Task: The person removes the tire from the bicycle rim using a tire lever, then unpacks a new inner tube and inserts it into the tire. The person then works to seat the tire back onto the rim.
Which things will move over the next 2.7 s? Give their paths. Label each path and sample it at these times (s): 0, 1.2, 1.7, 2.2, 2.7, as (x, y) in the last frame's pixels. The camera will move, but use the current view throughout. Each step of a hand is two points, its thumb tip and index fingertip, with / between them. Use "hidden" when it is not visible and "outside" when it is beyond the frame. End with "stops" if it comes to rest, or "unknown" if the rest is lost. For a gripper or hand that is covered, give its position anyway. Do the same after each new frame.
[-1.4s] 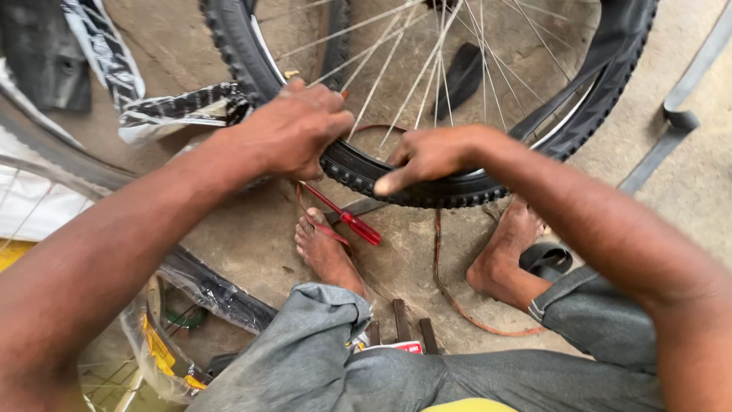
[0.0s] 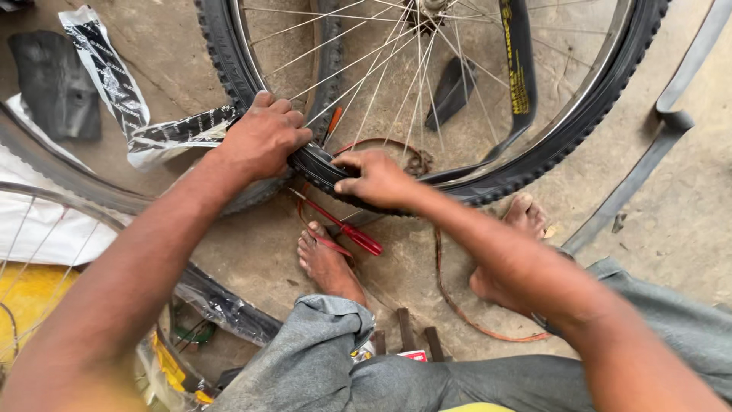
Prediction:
bicycle wheel with black knobby tire: (432, 63) (431, 62) (415, 70) (403, 79) (417, 58)
black inner tube with yellow lettering: (520, 86) (505, 92) (478, 96) (476, 102) (457, 100)
left hand: (288, 150)/(300, 140) (315, 171)/(317, 164) (283, 166)/(301, 146) (308, 174)/(319, 167) (298, 165)/(303, 165)
right hand: (339, 196)/(332, 167) (342, 193)/(345, 179) (379, 192)/(369, 180) (383, 184)/(369, 180) (348, 215)/(339, 181)

